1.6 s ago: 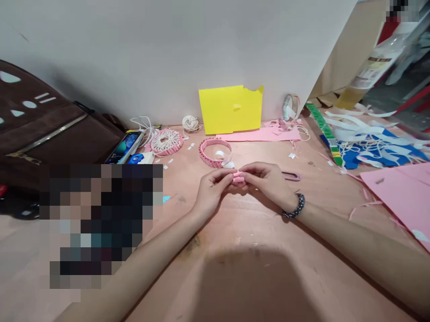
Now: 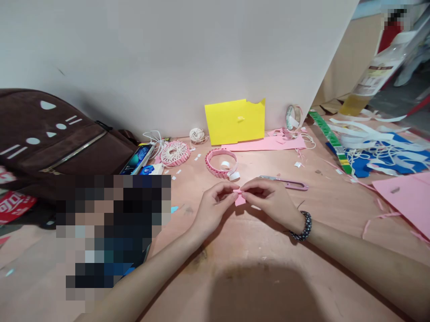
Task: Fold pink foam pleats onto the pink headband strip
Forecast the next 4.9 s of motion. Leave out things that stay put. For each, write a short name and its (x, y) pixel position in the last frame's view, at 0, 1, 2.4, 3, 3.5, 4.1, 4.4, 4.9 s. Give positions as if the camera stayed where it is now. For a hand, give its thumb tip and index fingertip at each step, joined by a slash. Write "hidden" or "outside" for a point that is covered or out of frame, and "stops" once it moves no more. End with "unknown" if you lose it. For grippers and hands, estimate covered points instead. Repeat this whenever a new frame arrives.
pink pleated headband ring: (221, 163) (221, 163) (222, 166) (232, 256) outside outside outside outside
small pink foam pleat piece: (239, 197) (239, 198) (263, 164) (238, 200) (221, 208) (256, 241) (292, 320) outside
left hand: (240, 194)/(239, 189) (241, 195)/(240, 193) (219, 174)/(220, 167) (246, 270)/(243, 274) outside outside outside outside
right hand: (242, 194)/(239, 192) (240, 196)/(239, 195) (263, 163)/(263, 164) (257, 204)/(252, 211) (231, 217)/(233, 214) (258, 251)/(261, 244) outside/(292, 321) outside/(307, 320)

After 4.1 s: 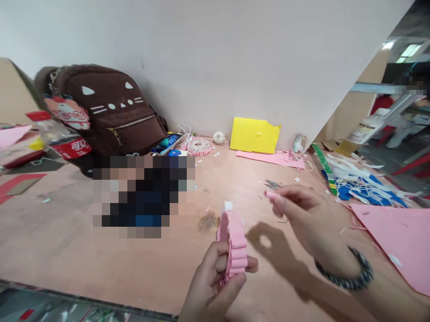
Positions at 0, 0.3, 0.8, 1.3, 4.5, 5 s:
pink pleated headband ring: (232, 246) (251, 259) (261, 258) (261, 260) (285, 272) (288, 270)
small pink foam pleat piece: (270, 194) (284, 239) (291, 246) (293, 254) (296, 249) (281, 227)
left hand: (250, 271)/(241, 256) (276, 289)/(277, 277) (284, 293)/(293, 262) (284, 295)/(296, 271) (311, 316)/(310, 316) (273, 243)/(276, 219)
right hand: (271, 198)/(272, 198) (284, 244)/(284, 241) (293, 248)/(292, 245) (293, 255)/(293, 257) (297, 258)/(289, 243) (286, 229)/(278, 226)

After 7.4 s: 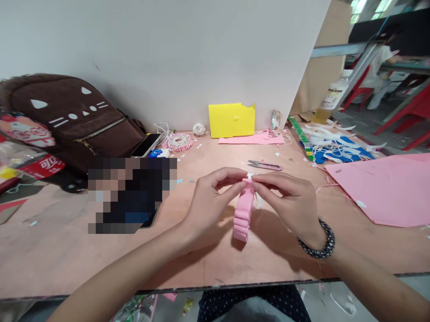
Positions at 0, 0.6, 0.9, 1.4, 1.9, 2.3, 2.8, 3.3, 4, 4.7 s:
pink pleated headband ring: (244, 211) (252, 215) (251, 217) (247, 214) (246, 210) (247, 210) (245, 210) (243, 212) (242, 217) (242, 225)
small pink foam pleat piece: (248, 182) (250, 186) (250, 187) (248, 188) (247, 189) (247, 188) (245, 190) (244, 198) (243, 211) (250, 226)
left hand: (249, 183)/(249, 177) (251, 189)/(251, 186) (247, 187)/(250, 185) (248, 189)/(249, 186) (248, 191)/(246, 185) (242, 189)/(246, 188) (241, 193)/(245, 187) (239, 202)/(244, 191) (235, 202)/(246, 195) (235, 207)/(249, 199)
right hand: (255, 185)/(250, 181) (256, 185)/(251, 181) (254, 188)/(251, 184) (254, 189)/(249, 186) (253, 191)/(249, 188) (256, 191)/(252, 190) (254, 194)/(249, 193) (249, 202)/(239, 196) (257, 221)/(244, 211) (260, 232)/(246, 224)

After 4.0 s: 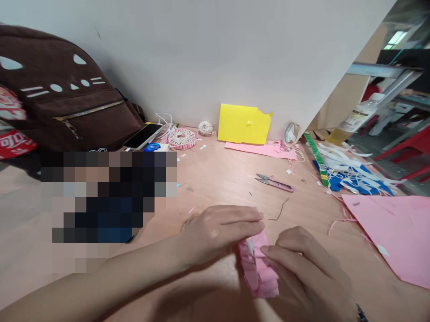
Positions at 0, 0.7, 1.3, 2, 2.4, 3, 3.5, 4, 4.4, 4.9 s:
pink pleated headband ring: (258, 264) (258, 276) (259, 280) (258, 283) (257, 285) (258, 281) (293, 270) (284, 254) (284, 267) (266, 267)
small pink foam pleat piece: (259, 253) (268, 277) (270, 286) (272, 292) (273, 296) (274, 283) (288, 250) (288, 247) (283, 233) (274, 225)
left hand: (248, 236)/(266, 232) (248, 244)/(270, 240) (251, 248)/(272, 242) (252, 248)/(268, 245) (251, 249)/(271, 246) (253, 247)/(270, 242) (254, 238)/(286, 220) (252, 224)/(264, 195) (271, 229)/(279, 217) (279, 239)/(276, 226)
right hand: (276, 270)/(263, 257) (280, 288)/(265, 277) (276, 286)/(274, 291) unknown

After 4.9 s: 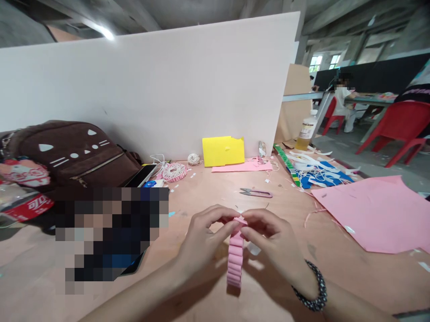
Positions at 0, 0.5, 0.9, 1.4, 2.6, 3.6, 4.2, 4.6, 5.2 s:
pink pleated headband ring: (236, 253) (237, 255) (238, 242) (239, 257) (241, 253) (241, 246) stops
left hand: (241, 230)/(243, 224) (240, 227)/(243, 224) (237, 228)/(243, 227) (240, 233)/(242, 229) (233, 232)/(238, 229) (230, 228)/(236, 229) (227, 231)/(236, 232) (229, 235)/(231, 231) (230, 236)/(230, 233)
right hand: (242, 229)/(240, 219) (243, 225)/(237, 222) (245, 225)/(242, 221) (243, 228)/(240, 227) (244, 229)/(237, 229) stops

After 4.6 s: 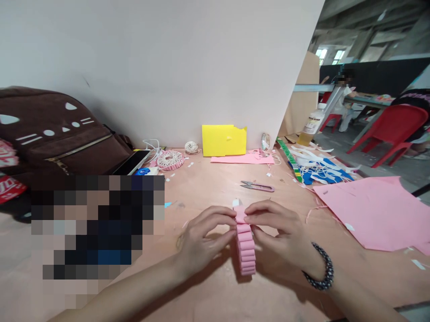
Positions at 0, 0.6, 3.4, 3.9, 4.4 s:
pink pleated headband ring: (245, 243) (246, 245) (285, 263) (284, 244) (249, 194)
left hand: (234, 231)/(237, 227) (234, 232)/(235, 229) (255, 227)/(255, 210) (261, 226)/(255, 221) (233, 188)/(231, 183)

